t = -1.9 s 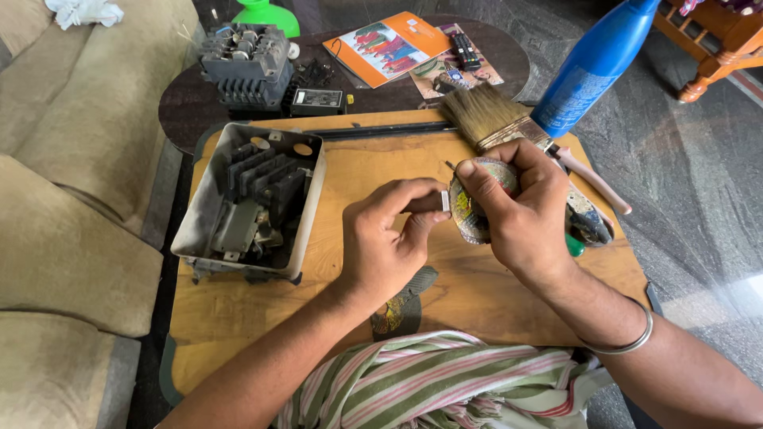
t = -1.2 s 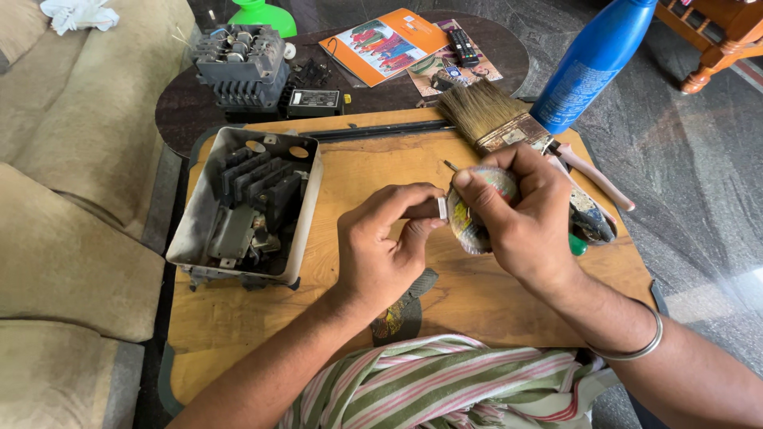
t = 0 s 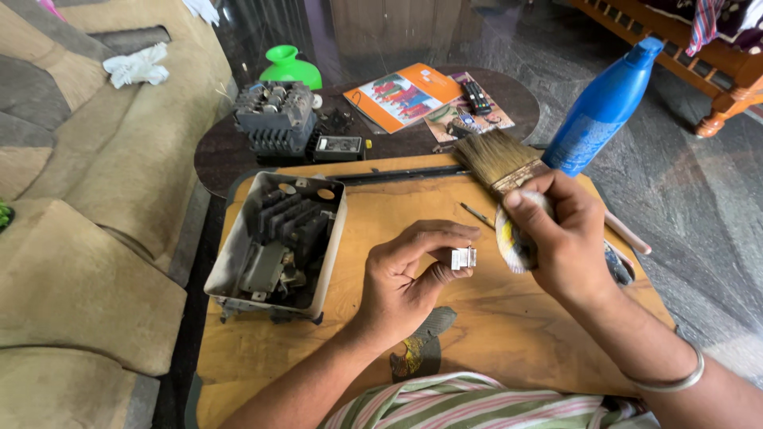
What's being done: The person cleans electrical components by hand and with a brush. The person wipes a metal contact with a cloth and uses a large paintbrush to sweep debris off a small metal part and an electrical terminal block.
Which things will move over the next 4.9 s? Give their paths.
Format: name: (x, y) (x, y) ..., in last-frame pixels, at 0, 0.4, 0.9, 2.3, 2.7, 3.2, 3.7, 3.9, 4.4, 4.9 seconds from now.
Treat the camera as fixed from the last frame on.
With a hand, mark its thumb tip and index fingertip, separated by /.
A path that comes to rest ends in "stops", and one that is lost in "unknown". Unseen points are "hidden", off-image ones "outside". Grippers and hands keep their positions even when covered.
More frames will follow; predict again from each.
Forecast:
small metal contact strip: (461, 257) (459, 253) (466, 257) (456, 257) (454, 252) (450, 246) (463, 258) (467, 253) (410, 242) (402, 227)
small abrasive disc with yellow label: (523, 231) (494, 237) (500, 231) (490, 255) (488, 257) (487, 253) (495, 222) (490, 224) (474, 250) (469, 249)
left hand: (466, 266)/(469, 246) (469, 264)/(469, 243) (470, 267)/(471, 250) (466, 267)/(467, 245) (460, 256)/(457, 242) (457, 251)/(454, 238) (475, 274)/(469, 246) (458, 264)/(475, 241) (398, 204)/(422, 215) (374, 200)/(403, 212)
right hand: (514, 197)/(519, 200) (483, 207)/(490, 210) (494, 199)/(500, 210) (478, 223)/(485, 231) (479, 222)/(487, 229) (474, 220)/(489, 227) (494, 194)/(494, 203) (486, 203)/(489, 212) (456, 234)/(466, 225) (457, 234)/(464, 225)

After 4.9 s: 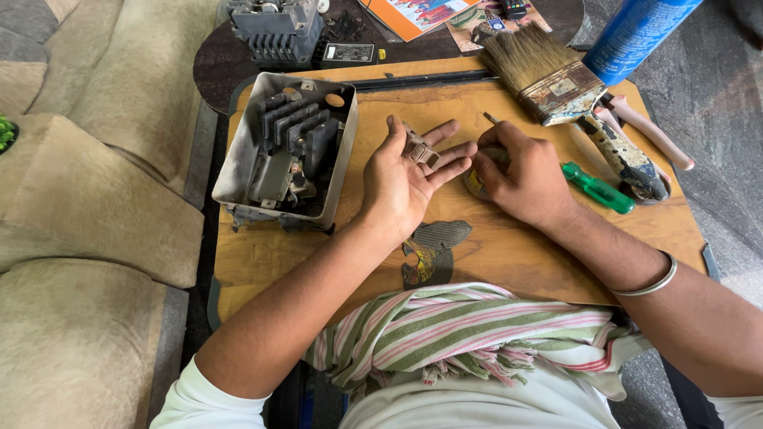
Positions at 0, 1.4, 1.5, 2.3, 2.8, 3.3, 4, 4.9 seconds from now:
small metal contact strip: (418, 149) (468, 146) (472, 146) (470, 142) (467, 150) (462, 149) (439, 156) (449, 178)
small abrasive disc with yellow label: (489, 174) (506, 180) (511, 180) (506, 181) (498, 195) (501, 184) (509, 144) (483, 170)
left hand: (389, 118)/(420, 133) (445, 129)/(429, 118) (456, 141)/(437, 101) (461, 159)/(468, 119) (459, 157)/(467, 134) (463, 161)/(470, 130) (465, 160)/(456, 152) (466, 179)/(461, 176)
right hand: (477, 157)/(486, 147) (475, 163)/(484, 144) (479, 163)/(488, 140) (478, 162)/(485, 131) (478, 157)/(464, 136) (470, 170)/(482, 145) (507, 124)/(505, 115) (460, 149)/(471, 149)

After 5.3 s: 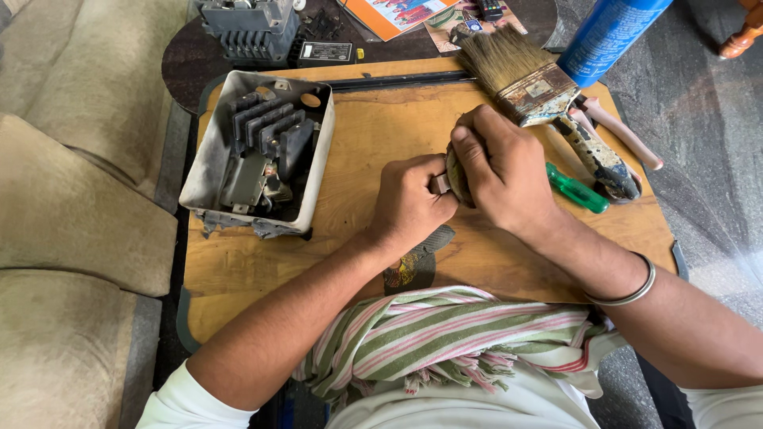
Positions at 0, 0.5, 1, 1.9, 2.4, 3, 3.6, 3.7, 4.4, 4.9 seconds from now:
small metal contact strip: (440, 184) (445, 185) (448, 187) (448, 181) (450, 179) (461, 154) (464, 157) (464, 153) (473, 160) (475, 150)
small abrasive disc with yellow label: (463, 170) (466, 174) (470, 174) (473, 183) (477, 169) (524, 129) (511, 139) (515, 140) (521, 134) (525, 133)
left hand: (450, 185)/(442, 186) (456, 181)/(442, 184) (459, 184)/(445, 189) (455, 178)/(444, 183) (454, 172)/(445, 180) (472, 144)/(457, 149) (471, 147)/(461, 140) (469, 148)/(457, 143) (474, 156)/(465, 157) (478, 146)/(466, 148)
right hand: (460, 131)/(463, 138) (462, 118)/(479, 145) (470, 116)/(485, 142) (472, 132)/(488, 150) (475, 116)/(488, 133) (537, 96)/(522, 98) (487, 131)/(504, 102) (489, 122)/(511, 103) (498, 102)/(528, 97) (504, 99)/(533, 95)

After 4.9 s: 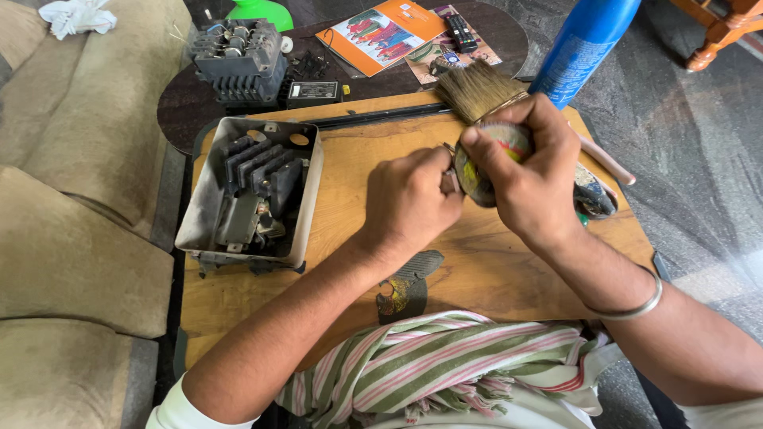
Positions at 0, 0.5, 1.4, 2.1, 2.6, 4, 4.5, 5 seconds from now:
small abrasive disc with yellow label: (492, 164) (496, 171) (490, 184) (489, 172) (491, 180) (495, 184) stops
right hand: (470, 135)/(496, 131) (471, 143)/(497, 138) (465, 154)/(495, 153) (464, 143)/(485, 141) (469, 150)/(494, 148) (474, 151)/(504, 151) (474, 151)/(504, 153) (479, 146)/(507, 150)

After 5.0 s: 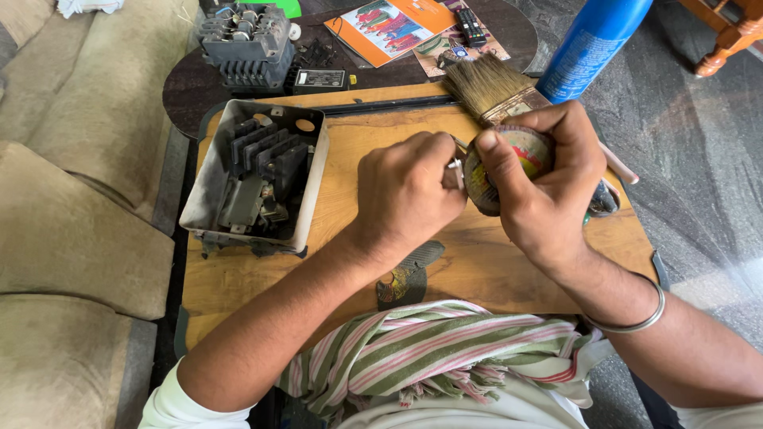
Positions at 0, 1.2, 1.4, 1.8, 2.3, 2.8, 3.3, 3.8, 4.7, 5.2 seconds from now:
small metal contact strip: (454, 175) (453, 180) (456, 185) (450, 176) (454, 187) (453, 193) (441, 173) (453, 183) (447, 182) (441, 180)
small abrasive disc with yellow label: (507, 169) (500, 167) (500, 164) (495, 165) (553, 118) (510, 179) (472, 173) (482, 153) (477, 171) (468, 188)
left hand: (461, 169)/(443, 167) (473, 183)/(452, 180) (492, 194)/(461, 182) (491, 192)/(476, 157) (480, 213)/(458, 175) (474, 185)/(473, 154) (476, 171)/(444, 83) (462, 181)/(450, 83) (474, 181)/(447, 88) (476, 173)/(447, 84)
right hand: (489, 132)/(517, 137) (484, 131)/(504, 134) (482, 129)/(496, 132) (479, 130)/(493, 133) (566, 82)/(558, 75) (527, 127)/(511, 123) (488, 121)/(479, 127) (502, 103)/(488, 116) (497, 124)/(483, 135) (488, 139)/(479, 144)

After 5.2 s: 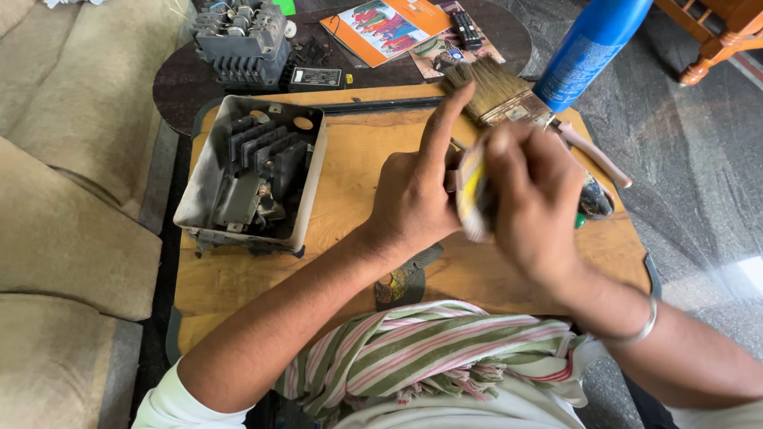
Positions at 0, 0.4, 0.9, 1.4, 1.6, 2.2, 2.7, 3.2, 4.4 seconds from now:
small metal contact strip: (452, 180) (460, 186) (453, 192) (465, 192) (463, 179) (458, 163) (467, 191) (460, 197) (433, 207)
small abrasive disc with yellow label: (477, 188) (489, 169) (478, 207) (549, 146) (565, 137) (559, 137) (537, 169) (505, 197) (465, 213)
left hand: (485, 174)/(461, 83) (468, 181)/(468, 87) (485, 178)/(474, 87) (484, 165)/(477, 100) (486, 174)/(453, 136) (483, 194)/(471, 186) (486, 218)/(465, 191) (470, 212)/(459, 185) (428, 222)/(432, 203)
right hand: (499, 140)/(489, 145) (513, 120)/(500, 131) (497, 159)/(487, 160) (584, 89)/(558, 96) (595, 86)/(577, 93) (571, 97)/(559, 89) (538, 140)/(534, 131) (500, 171)/(501, 163) (461, 241)/(466, 193)

